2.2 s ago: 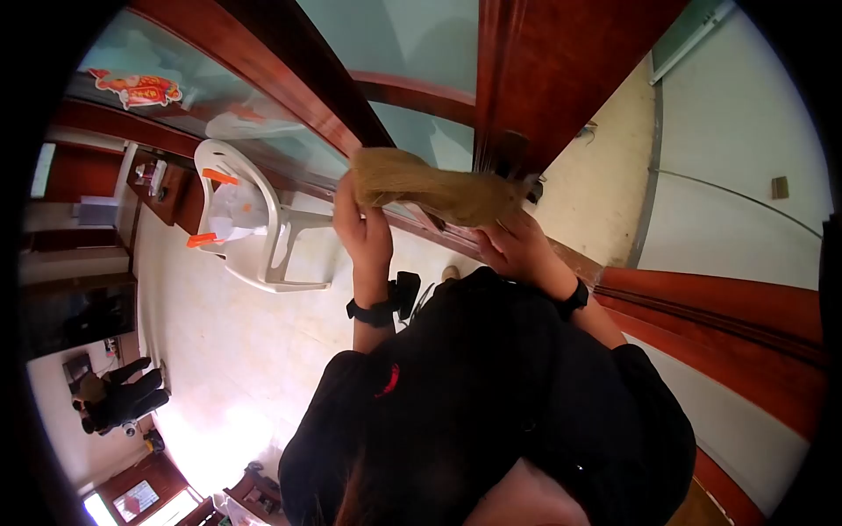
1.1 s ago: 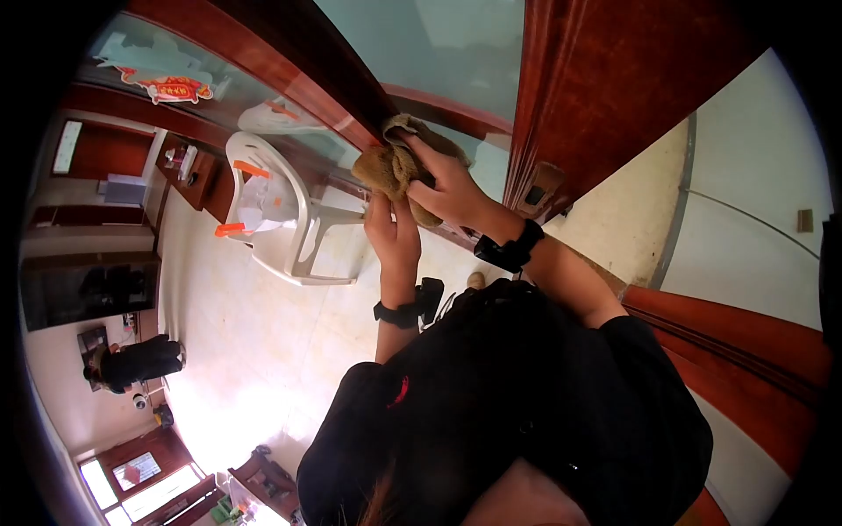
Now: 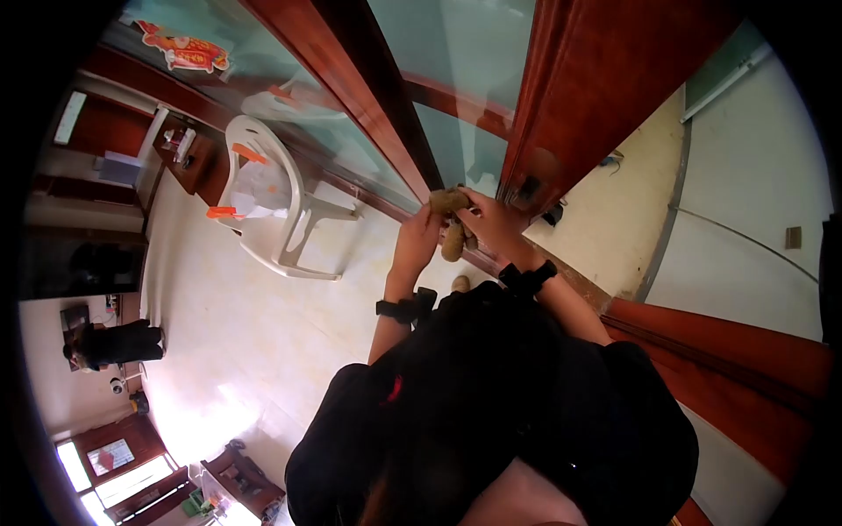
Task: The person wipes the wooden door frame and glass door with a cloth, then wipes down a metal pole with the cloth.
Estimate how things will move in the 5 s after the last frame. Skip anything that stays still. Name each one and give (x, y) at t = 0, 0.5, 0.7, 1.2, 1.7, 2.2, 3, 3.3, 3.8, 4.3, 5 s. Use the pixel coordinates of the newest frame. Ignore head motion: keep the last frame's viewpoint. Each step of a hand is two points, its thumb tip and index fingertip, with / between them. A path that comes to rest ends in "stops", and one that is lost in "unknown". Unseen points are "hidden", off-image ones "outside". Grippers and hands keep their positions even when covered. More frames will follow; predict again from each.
olive-brown cloth: (450, 213) (518, 232) (533, 232) (536, 222) (537, 202) (537, 203) (538, 204) (539, 204) (531, 209) (525, 219) (515, 241)
left hand: (437, 213)/(440, 208) (502, 207)/(502, 197) (515, 194)/(509, 190) (532, 200)/(526, 199) (532, 202)/(526, 187) (527, 198)/(520, 195) (531, 183)/(524, 189) (532, 184)/(523, 186) (526, 191)/(517, 197) (523, 198)/(517, 207) (520, 216)/(513, 225)
right hand: (456, 213)/(456, 193) (526, 238)/(548, 242) (552, 246)/(569, 256) (528, 261)/(530, 249) (515, 244)/(518, 220) (527, 232)/(527, 224) (536, 229)/(537, 213) (535, 225)/(537, 213) (531, 234)/(532, 218) (527, 244)/(528, 226) (522, 257)/(525, 250)

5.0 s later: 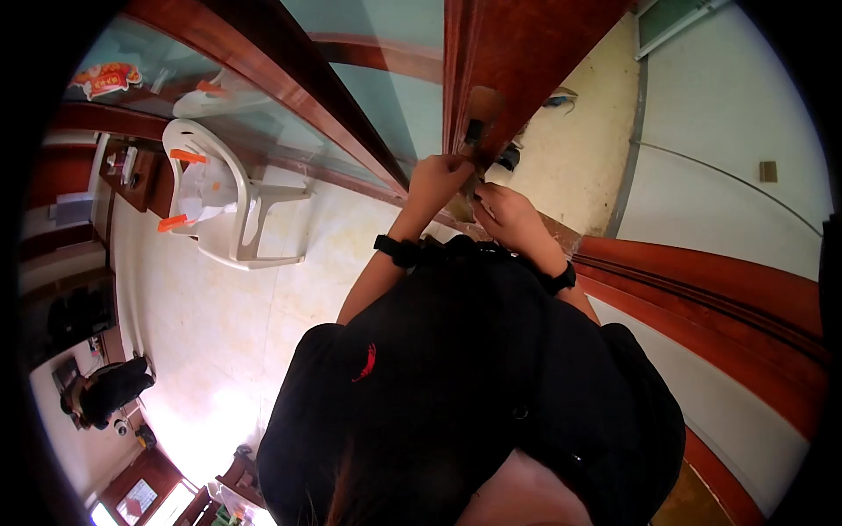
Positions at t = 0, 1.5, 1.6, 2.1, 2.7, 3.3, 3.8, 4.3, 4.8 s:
olive-brown cloth: (467, 191) (470, 153) (468, 152) (467, 154) (451, 169) (436, 181) stops
left hand: (468, 164)/(463, 174) (458, 148)/(464, 149) (456, 149)/(461, 147) (453, 148)/(463, 154) (451, 156)/(458, 165) (434, 153)/(442, 163) (440, 158)/(447, 174) stops
right hand: (476, 207)/(478, 199) (455, 195)/(468, 163) (450, 198)/(466, 166) (448, 194)/(465, 166) (589, 315)/(607, 295) outside/(711, 496) unknown

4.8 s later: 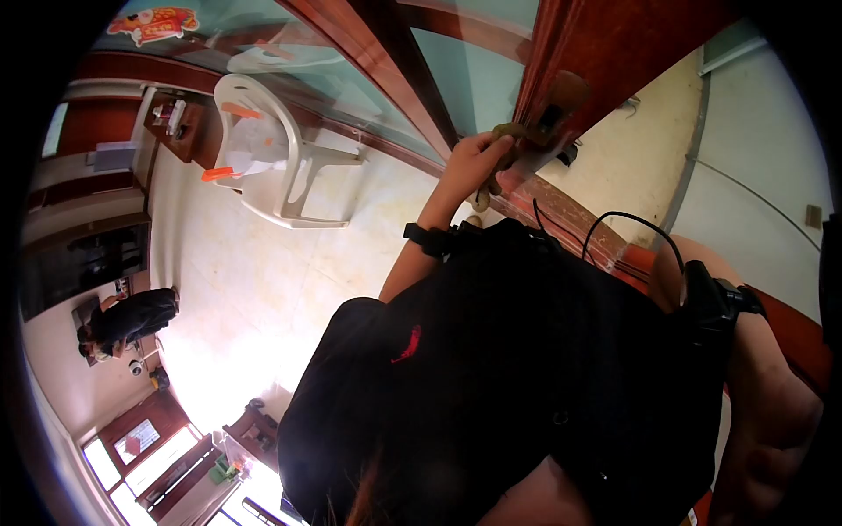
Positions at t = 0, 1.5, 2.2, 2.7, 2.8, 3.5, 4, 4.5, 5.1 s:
olive-brown cloth: (503, 158) (510, 157) (534, 157) (543, 148) (548, 142) (550, 129) (534, 139) (477, 156) (419, 145)
left hand: (507, 139)/(511, 154) (513, 138)/(515, 145) (544, 179)/(537, 171) (532, 161)/(530, 139) (532, 155)/(532, 130) (533, 153)/(540, 116) (515, 174)/(519, 149) (501, 201)/(493, 199) (391, 163)/(419, 157)

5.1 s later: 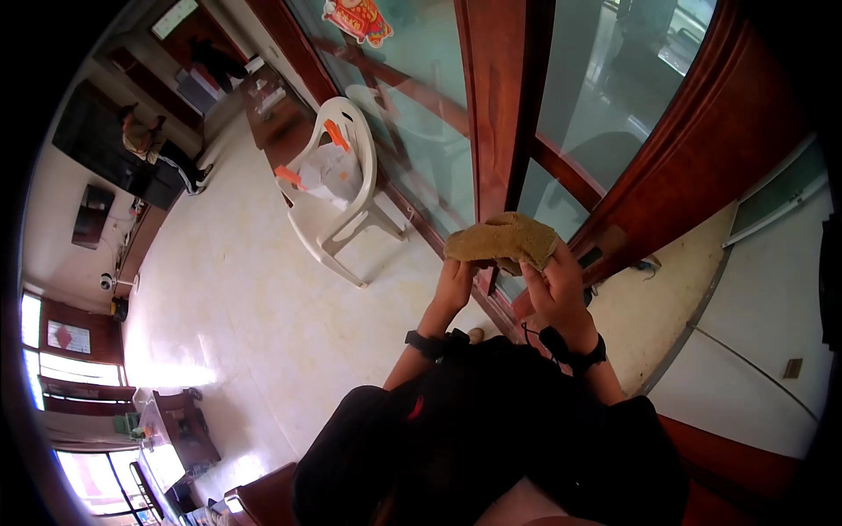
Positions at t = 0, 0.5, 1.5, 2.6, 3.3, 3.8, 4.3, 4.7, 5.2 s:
olive-brown cloth: (501, 243) (517, 159) (506, 136) (501, 174) (498, 180) (500, 186) (499, 195) (525, 235) (609, 262)
left hand: (467, 247)/(487, 253) (490, 194)/(478, 166) (523, 172)/(485, 138) (518, 209)/(486, 179) (512, 210)/(488, 183) (510, 216)/(491, 188) (508, 225)/(495, 202) (516, 277)/(519, 252) (583, 286)/(592, 249)
right hand: (523, 262)/(520, 243) (523, 178)/(533, 149) (490, 148)/(505, 139) (491, 181)/(500, 182) (488, 197)/(499, 199) (492, 205)/(489, 187) (497, 213)/(507, 202) (520, 251)/(534, 224) (592, 270)/(610, 254)

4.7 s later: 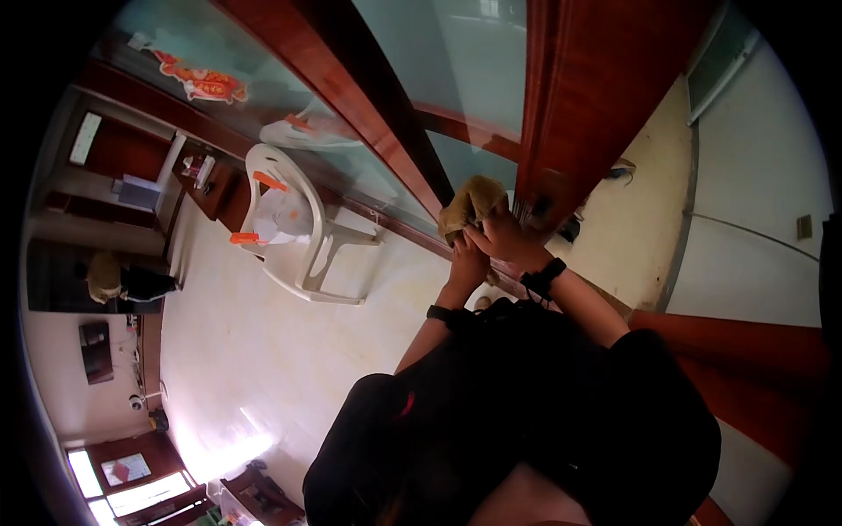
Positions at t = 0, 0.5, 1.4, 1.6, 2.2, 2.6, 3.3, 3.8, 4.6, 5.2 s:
olive-brown cloth: (471, 206) (562, 206) (557, 212) (557, 212) (552, 216) (549, 210) (566, 203) (570, 205) (605, 233) (631, 261)
wood-framed glass sliding door: (491, 138) (491, 138) (491, 138) (491, 138) (491, 138) (485, 132) (489, 132) (493, 132) (544, 159) (580, 178)
left hand: (484, 248)/(476, 223) (545, 240)/(538, 201) (550, 226)/(560, 205) (550, 227)/(560, 206) (545, 228)/(553, 212) (544, 228)/(540, 215) (560, 218)/(539, 215) (562, 219)/(544, 215) (599, 249)/(585, 242) (606, 279)/(611, 258)
right hand: (468, 228)/(471, 196) (547, 221)/(560, 197) (536, 207)/(555, 180) (541, 205)/(560, 178) (537, 208)/(546, 186) (538, 198)/(539, 189) (544, 208)/(535, 187) (546, 208)/(541, 188) (582, 239)/(592, 214) (620, 267)/(634, 248)

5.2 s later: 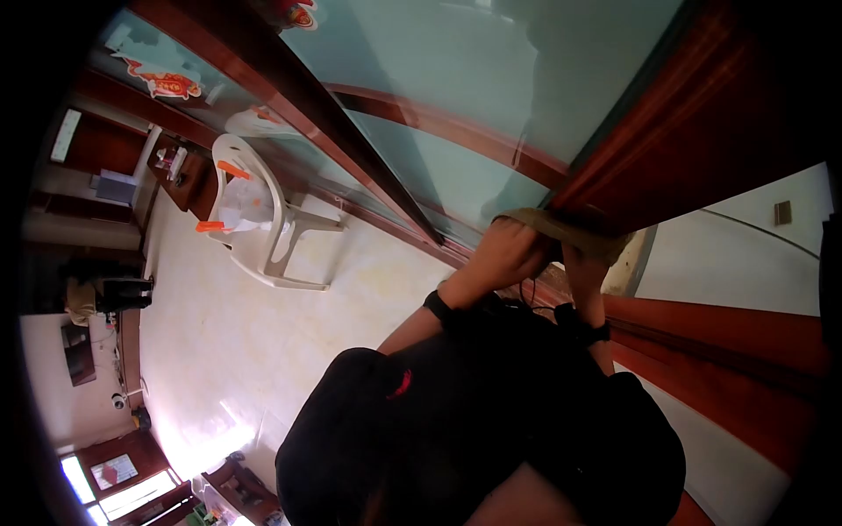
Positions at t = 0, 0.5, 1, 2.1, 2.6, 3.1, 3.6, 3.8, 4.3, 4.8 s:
olive-brown cloth: (568, 233) (561, 213) (529, 186) (508, 195) (523, 193) (517, 194) (513, 194) (510, 197) (503, 205) (533, 179)
wood-framed glass sliding door: (480, 139) (473, 126) (473, 126) (473, 126) (477, 134) (477, 131) (477, 132) (472, 134) (475, 137) (469, 109)
left hand: (539, 251)/(543, 229) (512, 214)/(521, 179) (510, 221)/(509, 186) (501, 229)/(500, 189) (511, 222)/(521, 193) (513, 225)/(510, 225) (509, 222)/(506, 222) (508, 225)/(506, 224) (495, 235)/(489, 229) (510, 206)/(502, 154)
right hand: (559, 241)/(574, 221) (555, 261)/(567, 235) (489, 195)/(500, 163) (522, 236)/(543, 197) (521, 227)/(523, 206) (521, 220)/(520, 191) (517, 219)/(514, 191) (517, 223)/(514, 198) (506, 228)/(506, 208) (495, 204)/(499, 175)

